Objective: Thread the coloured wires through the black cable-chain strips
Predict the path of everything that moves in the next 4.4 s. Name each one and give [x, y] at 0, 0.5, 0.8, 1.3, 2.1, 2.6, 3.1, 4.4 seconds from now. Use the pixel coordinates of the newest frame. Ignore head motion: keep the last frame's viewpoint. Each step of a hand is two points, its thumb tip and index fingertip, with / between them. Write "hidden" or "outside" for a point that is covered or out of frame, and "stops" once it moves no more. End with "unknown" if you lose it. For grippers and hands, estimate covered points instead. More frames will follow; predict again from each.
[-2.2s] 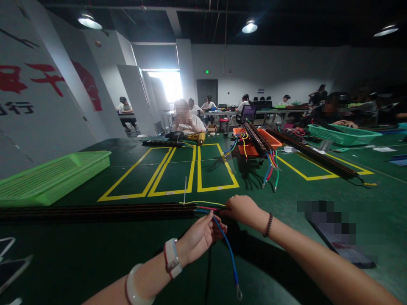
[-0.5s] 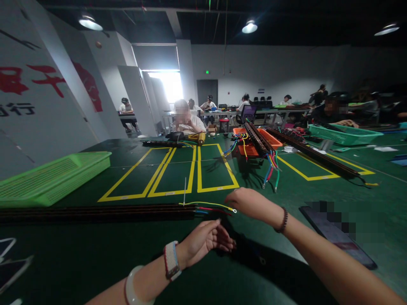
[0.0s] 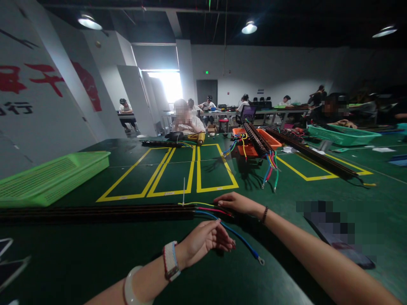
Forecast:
bunch of yellow, red and blue wires: [219, 215] [217, 215] [209, 213] [205, 213] [208, 213] [206, 214] [219, 218] [221, 219]
left hand: [220, 219]/[227, 236] [219, 219]/[227, 234] [217, 214]/[229, 221] [215, 216]/[216, 218] [218, 214]/[218, 214] [218, 214]/[219, 216] [216, 209]/[223, 213] [216, 209]/[222, 216]
right hand: [219, 205]/[213, 203] [215, 219]/[216, 219] [216, 215]/[218, 216] [212, 225]/[211, 220] [221, 225]/[221, 223] [220, 232]/[220, 229] [231, 205]/[231, 206] [223, 199]/[225, 197]

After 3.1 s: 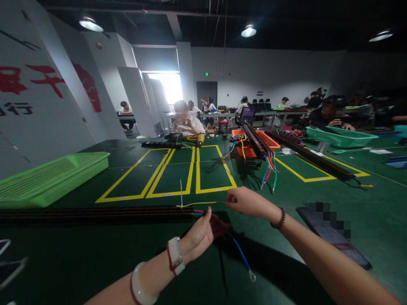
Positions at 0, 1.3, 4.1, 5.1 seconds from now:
right hand: [229, 206]/[229, 207] [222, 200]/[223, 198] [236, 199]/[242, 202] [224, 208]/[231, 212]

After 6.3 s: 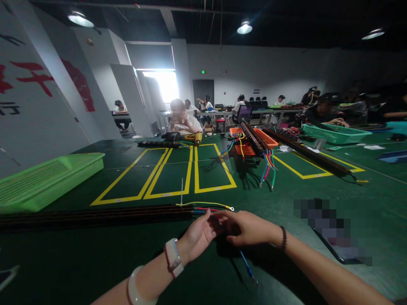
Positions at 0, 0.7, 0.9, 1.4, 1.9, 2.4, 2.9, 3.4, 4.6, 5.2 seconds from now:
bunch of yellow, red and blue wires: [216, 213] [216, 213] [217, 213] [218, 213] [216, 214] [216, 215] [207, 212] [204, 215] [213, 220] [205, 216]
left hand: [211, 209]/[220, 213] [226, 221]/[229, 239] [226, 221]/[228, 238] [224, 221]/[227, 237] [224, 220]/[227, 237] [222, 218]/[226, 236] [216, 211]/[227, 221] [216, 213]/[215, 217] [217, 218]/[219, 216] [217, 217]/[220, 213]
right hand: [232, 241]/[213, 216] [234, 231]/[226, 235] [233, 232]/[225, 232] [226, 194]/[225, 196] [217, 215]/[217, 216] [218, 221]/[219, 219] [217, 216]/[220, 216] [214, 228]/[214, 224] [220, 222]/[220, 218] [217, 236]/[216, 226]

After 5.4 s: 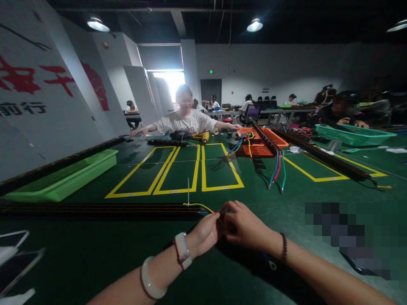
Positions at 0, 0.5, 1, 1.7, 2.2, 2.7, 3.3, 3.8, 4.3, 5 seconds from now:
bunch of yellow, red and blue wires: [213, 213] [225, 218] [223, 218] [225, 218] [221, 213] [223, 215] stops
left hand: [223, 213]/[228, 212] [220, 206]/[228, 217] [222, 212]/[225, 218] [223, 212]/[229, 217] [223, 212]/[229, 218] [220, 209]/[229, 220] [221, 211]/[228, 220] [223, 209]/[233, 219] [227, 213]/[233, 233] [229, 216]/[235, 234]
right hand: [228, 234]/[229, 230] [232, 209]/[235, 209] [231, 202]/[234, 203] [234, 210]/[235, 209] [226, 240]/[233, 227] [233, 213]/[240, 214] [230, 209]/[241, 216] [238, 240]/[231, 225] [244, 221]/[235, 226] [242, 224]/[235, 228]

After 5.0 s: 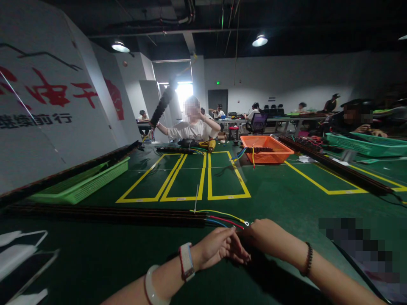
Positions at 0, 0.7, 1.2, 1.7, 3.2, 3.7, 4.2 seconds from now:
long black cable-chain strip: [109, 215] [109, 215] [109, 215] [109, 215] [117, 216] [117, 210] [94, 221]
left hand: [235, 226]/[242, 247] [235, 227]/[241, 247] [236, 229]/[241, 250] [234, 230]/[240, 252] [235, 247]/[241, 249] [243, 244]/[239, 249] [217, 218]/[230, 222]
right hand: [249, 237]/[241, 240] [242, 211]/[238, 203] [240, 215]/[236, 207] [240, 214]/[236, 207] [194, 227]/[199, 212] [190, 210]/[194, 200] [193, 211]/[182, 203]

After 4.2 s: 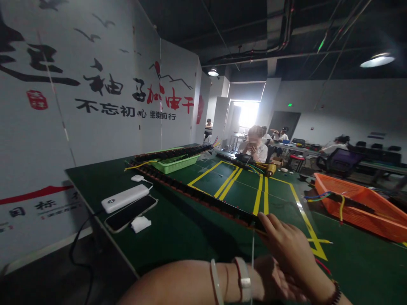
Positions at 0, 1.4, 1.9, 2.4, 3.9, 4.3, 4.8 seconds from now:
long black cable-chain strip: [192, 194] [183, 189] [224, 119] outside outside outside outside
bunch of yellow, red and blue wires: [323, 268] [345, 275] outside hidden outside outside outside
left hand: [292, 256]/[309, 271] [153, 179]/[174, 175] [242, 80]/[261, 78] outside outside [370, 283]/[360, 280] [321, 263]/[321, 271]
right hand: [269, 231]/[260, 218] [273, 242]/[275, 224] [327, 233]/[330, 220] outside outside outside outside

